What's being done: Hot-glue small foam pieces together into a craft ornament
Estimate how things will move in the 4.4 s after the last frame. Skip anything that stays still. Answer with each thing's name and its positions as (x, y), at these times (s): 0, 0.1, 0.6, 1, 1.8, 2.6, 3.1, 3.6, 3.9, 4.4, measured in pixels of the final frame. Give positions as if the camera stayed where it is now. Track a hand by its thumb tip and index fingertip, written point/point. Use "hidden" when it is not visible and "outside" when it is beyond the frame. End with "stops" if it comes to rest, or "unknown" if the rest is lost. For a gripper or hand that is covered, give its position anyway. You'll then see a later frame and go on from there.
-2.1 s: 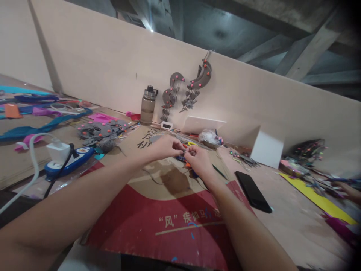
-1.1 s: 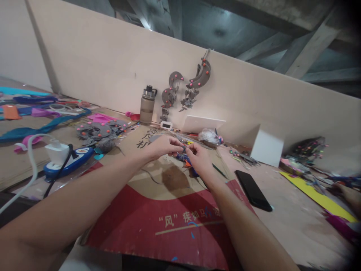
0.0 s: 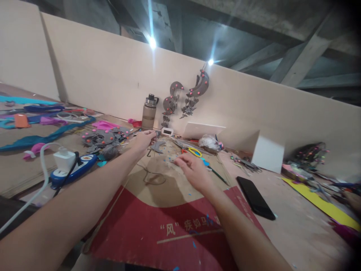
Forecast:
small grey foam piece with string: (157, 133) (160, 132) (163, 133) (166, 137) (170, 141) (170, 141) (168, 139) (180, 147) (184, 149) (186, 149)
blue hot glue gun: (185, 166) (185, 166) (188, 163) (191, 146) (186, 147) (186, 147) (189, 160) (185, 169) stops
left hand: (159, 134)/(158, 135) (160, 133)/(159, 135) (165, 133)/(162, 135) (166, 137)/(163, 140) (172, 141)/(170, 144) (172, 141)/(170, 145) (168, 139)/(164, 141) (177, 146)/(180, 147) (183, 150)/(184, 151) (187, 151)/(186, 151)
right hand: (178, 159)/(176, 166) (187, 156)/(187, 163) (190, 170)/(192, 172) (188, 155)/(188, 149) (185, 157)/(185, 151) (184, 157)/(185, 152) (187, 165)/(190, 168) (186, 153)/(188, 154) (186, 153)/(190, 154) (189, 152)/(188, 153)

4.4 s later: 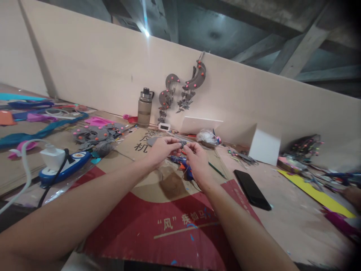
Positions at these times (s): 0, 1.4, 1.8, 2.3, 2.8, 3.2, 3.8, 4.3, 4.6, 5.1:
small grey foam piece with string: (183, 144) (182, 147) (182, 148) (183, 149) (180, 148) (183, 151) (181, 151) (180, 149) (176, 145) (164, 130)
left hand: (183, 145)/(182, 146) (183, 148)/(182, 152) (180, 150)/(179, 153) (183, 148)/(183, 150) (180, 150)/(179, 152) (182, 151)/(182, 156) (177, 159)/(180, 157) (177, 153)/(179, 152) (176, 143)/(175, 143) (166, 131)/(164, 131)
right hand: (185, 146)/(184, 148) (185, 148)/(186, 148) (184, 149)/(184, 150) (186, 148)/(185, 151) (183, 149)/(182, 150) (185, 152)/(184, 154) (182, 158)/(180, 157) (183, 153)/(181, 149) (178, 154)/(176, 151) (183, 168)/(192, 172)

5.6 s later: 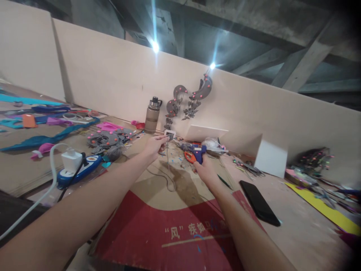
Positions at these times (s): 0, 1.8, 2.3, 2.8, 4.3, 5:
small grey foam piece with string: (170, 137) (171, 140) (180, 144) (191, 152) (192, 154) (189, 156)
blue hot glue gun: (196, 151) (198, 155) (191, 169) stops
left hand: (172, 139)/(169, 139) (173, 140)/(169, 142) (180, 146)/(180, 145) (190, 153)/(189, 152) (193, 155)/(193, 156) (187, 159)/(187, 162)

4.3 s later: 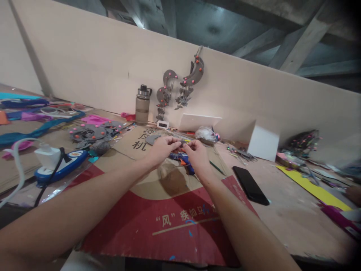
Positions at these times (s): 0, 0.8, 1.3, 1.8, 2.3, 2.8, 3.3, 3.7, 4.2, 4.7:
small grey foam piece with string: (183, 143) (180, 145) (180, 146) (174, 139) (150, 123) (159, 128) (164, 131) stops
scissors with yellow and red handles: (183, 141) (183, 141) (183, 141) (183, 141) (183, 141) (183, 141) (181, 140) (181, 137) (184, 127) (188, 134)
left hand: (183, 144)/(184, 145) (178, 149)/(177, 151) (182, 146)/(181, 148) (172, 142)/(172, 145) (150, 124)/(149, 126) (161, 128)/(159, 131) (165, 129)/(164, 133) (162, 130)/(161, 133) (159, 129)/(159, 133) (161, 131)/(163, 134)
right hand: (184, 144)/(186, 147) (180, 148)/(181, 149) (181, 145)/(182, 149) (180, 146)/(179, 148) (194, 139)/(192, 143) (199, 147)/(197, 152) (186, 148)/(188, 146) (184, 148)/(187, 138) (188, 138)/(186, 127) (196, 148)/(190, 135)

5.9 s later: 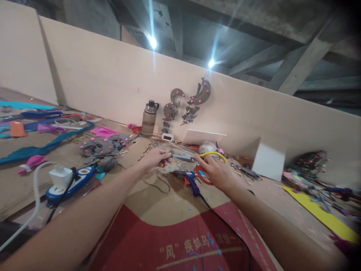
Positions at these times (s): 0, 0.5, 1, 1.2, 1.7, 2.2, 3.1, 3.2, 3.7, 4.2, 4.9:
small grey foam piece with string: (171, 155) (172, 156) (170, 157) (170, 157) (170, 157) (170, 157) (165, 150) (166, 149) (174, 152) (185, 160) (169, 152)
scissors with yellow and red handles: (195, 160) (194, 160) (194, 161) (194, 162) (194, 162) (193, 163) (188, 156) (185, 155) (190, 159) stops
left hand: (173, 155)/(171, 160) (172, 157)/(171, 162) (172, 156)/(170, 162) (172, 156)/(169, 162) (172, 157)/(168, 163) (173, 157)/(169, 163) (167, 150)/(166, 155) (168, 150)/(166, 154) (174, 153)/(172, 158) (187, 162)/(184, 164) (173, 155)/(168, 154)
right hand: (208, 166)/(196, 156) (209, 167)/(195, 158) (207, 168)/(194, 159) (207, 169)/(194, 160) (207, 170)/(194, 160) (204, 172)/(194, 161) (189, 162)/(189, 157) (185, 162)/(184, 157) (183, 150)/(179, 151) (186, 160)/(184, 162) (189, 181)/(190, 178)

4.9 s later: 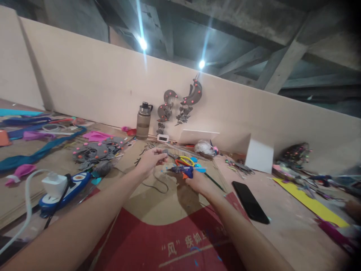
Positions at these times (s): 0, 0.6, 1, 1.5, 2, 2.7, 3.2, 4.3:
blue hot glue gun: (186, 172) (191, 163) (188, 165) stops
left hand: (169, 155)/(165, 154) (169, 159)/(167, 159) (171, 159)/(169, 160) (169, 158)/(170, 160) (169, 158)/(170, 160) (168, 157)/(169, 160) (169, 157)/(170, 160) (164, 154)/(164, 157)

